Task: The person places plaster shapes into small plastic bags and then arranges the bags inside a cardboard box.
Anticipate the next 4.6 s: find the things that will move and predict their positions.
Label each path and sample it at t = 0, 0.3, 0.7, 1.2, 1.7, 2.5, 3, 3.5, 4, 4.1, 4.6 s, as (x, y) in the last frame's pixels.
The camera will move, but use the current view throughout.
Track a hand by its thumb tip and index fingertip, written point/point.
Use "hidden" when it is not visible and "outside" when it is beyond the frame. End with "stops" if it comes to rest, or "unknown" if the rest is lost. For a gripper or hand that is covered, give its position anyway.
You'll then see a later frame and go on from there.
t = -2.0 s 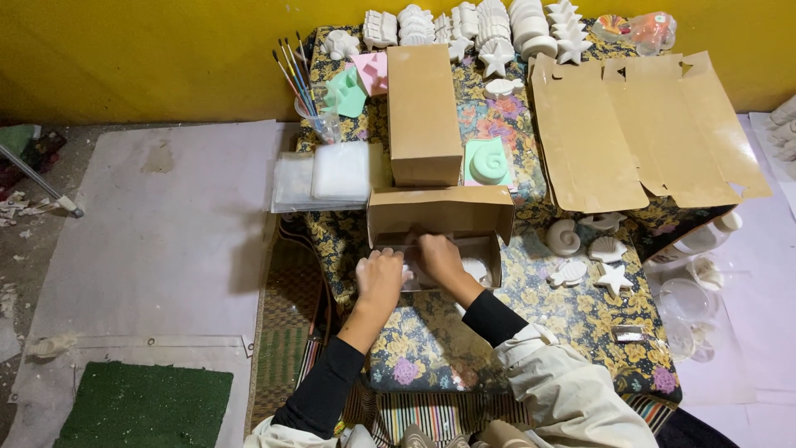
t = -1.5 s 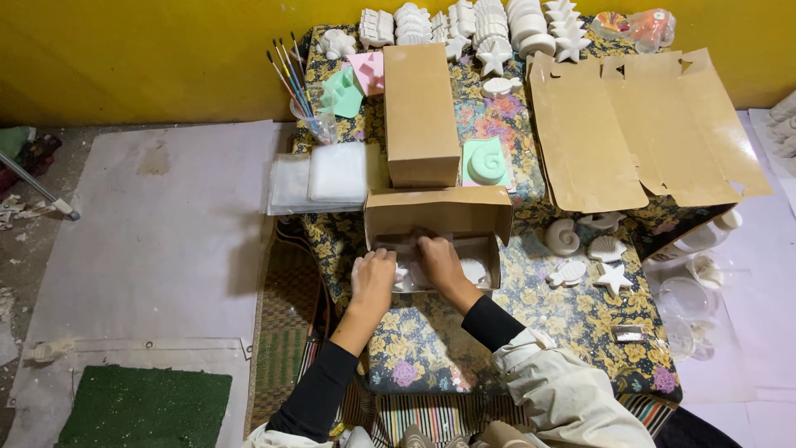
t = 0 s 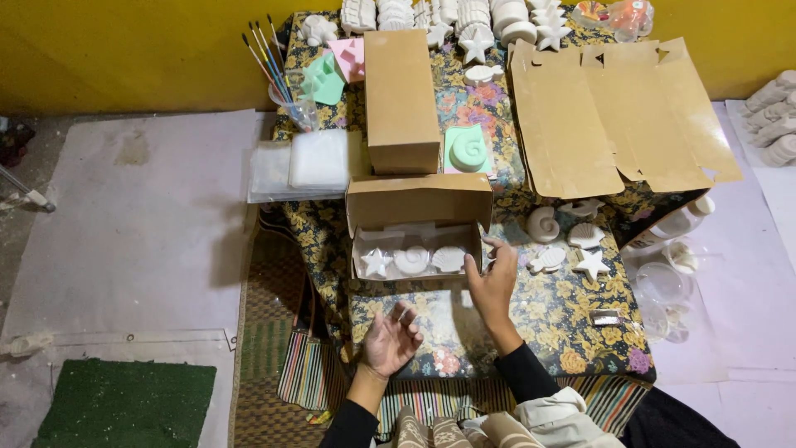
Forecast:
brown cardboard box with hinged lid: (418, 231) (414, 236) (445, 254) (458, 259) stops
small paint tube: hidden hidden hidden hidden hidden hidden (285, 60) (437, 207) (497, 276) (505, 277) (461, 272)
left hand: (377, 311)/(402, 304) (422, 305)/(454, 307) (456, 333)/(488, 348) (341, 307)/(351, 314) (351, 294)/(373, 287) (355, 292)/(379, 280) (353, 290)/(378, 279) (350, 285)/(375, 279) (353, 289)/(375, 279) (354, 288)/(377, 276) (353, 286)/(383, 267)
right hand: (470, 257)/(485, 239) (480, 273)/(481, 246) (507, 295)/(512, 267) (499, 234)/(498, 220) (299, 91)/(314, 100) (289, 82)/(300, 94) (282, 68)/(289, 65) (443, 191)/(428, 187) (499, 289)/(499, 256) (505, 288)/(503, 261) (462, 276)/(461, 270)

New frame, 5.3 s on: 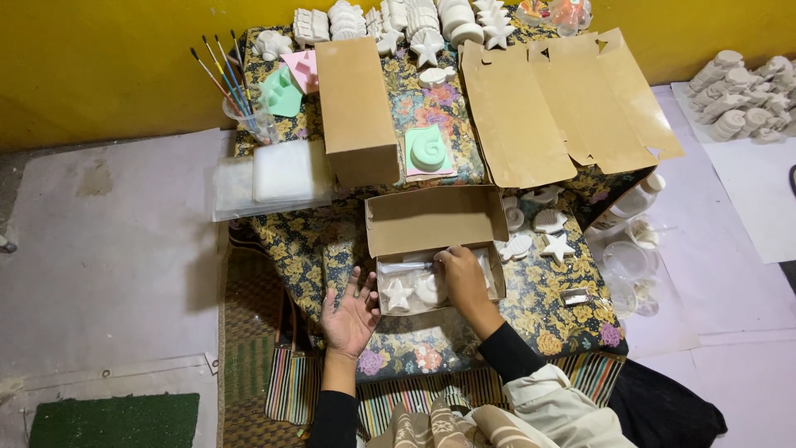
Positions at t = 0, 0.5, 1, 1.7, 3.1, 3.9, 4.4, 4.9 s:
thin dark paintbrush: hidden hidden hidden hidden (227, 57) (426, 230) (445, 281) (440, 265)
left hand: (329, 287)/(357, 267) (330, 288)/(358, 268) (330, 286)/(357, 266) (335, 289)/(359, 272) (332, 287)/(355, 267) (334, 293)/(358, 284) (443, 294)/(440, 282) (414, 267)/(416, 269)
right hand: (437, 263)/(434, 259) (413, 264)/(411, 263) (400, 272)/(397, 268) (304, 172)/(303, 167) (244, 71)/(224, 48) (431, 227)/(450, 181) (454, 285)/(450, 256) (468, 264)/(462, 260)

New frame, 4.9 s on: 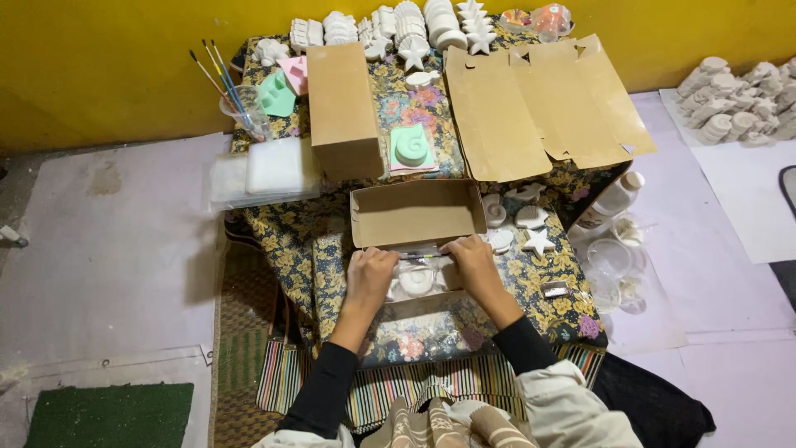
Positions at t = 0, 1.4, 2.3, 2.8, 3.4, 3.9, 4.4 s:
brown cardboard box with hinged lid: (418, 244) (418, 244) (417, 247) (423, 266) (423, 270) stops
left hand: (396, 259)/(398, 261) (484, 347)/(482, 349) (361, 240)/(349, 226) (359, 274)/(354, 255) (345, 276)/(351, 257) (351, 290)/(362, 266) (369, 293)/(362, 282)
right hand: (447, 256)/(442, 253) (369, 405)/(362, 374) (474, 222)/(483, 206) (488, 258)/(485, 230) (494, 269)/(490, 236) (496, 285)/(485, 257) (485, 305)/(480, 267)

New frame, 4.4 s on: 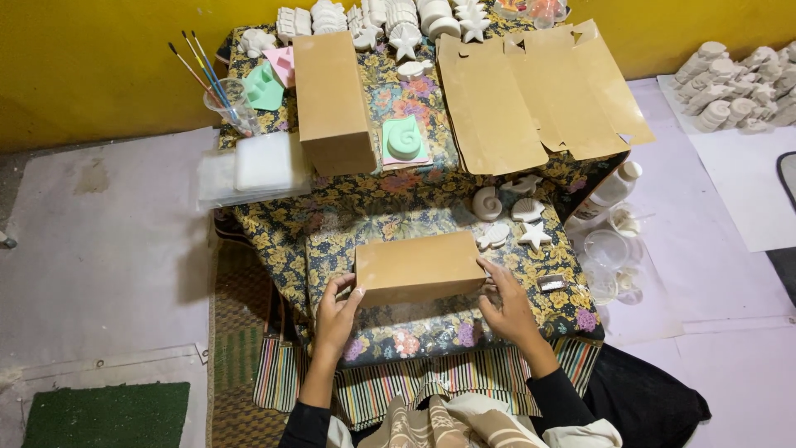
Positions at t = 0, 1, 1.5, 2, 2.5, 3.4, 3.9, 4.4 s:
left hand: (362, 288)/(355, 277) (352, 283)/(353, 280) (357, 288)/(352, 281) (364, 293)/(353, 266) (394, 266)/(380, 241) (386, 249)/(382, 242) (385, 242)/(374, 244) (377, 243)/(365, 246)
right hand: (480, 297)/(474, 259) (472, 284)/(474, 259) (467, 292)/(472, 263) (464, 278)/(471, 265) (448, 265)/(462, 239) (394, 246)/(396, 240) (406, 240)/(412, 240) (445, 234)/(450, 235)

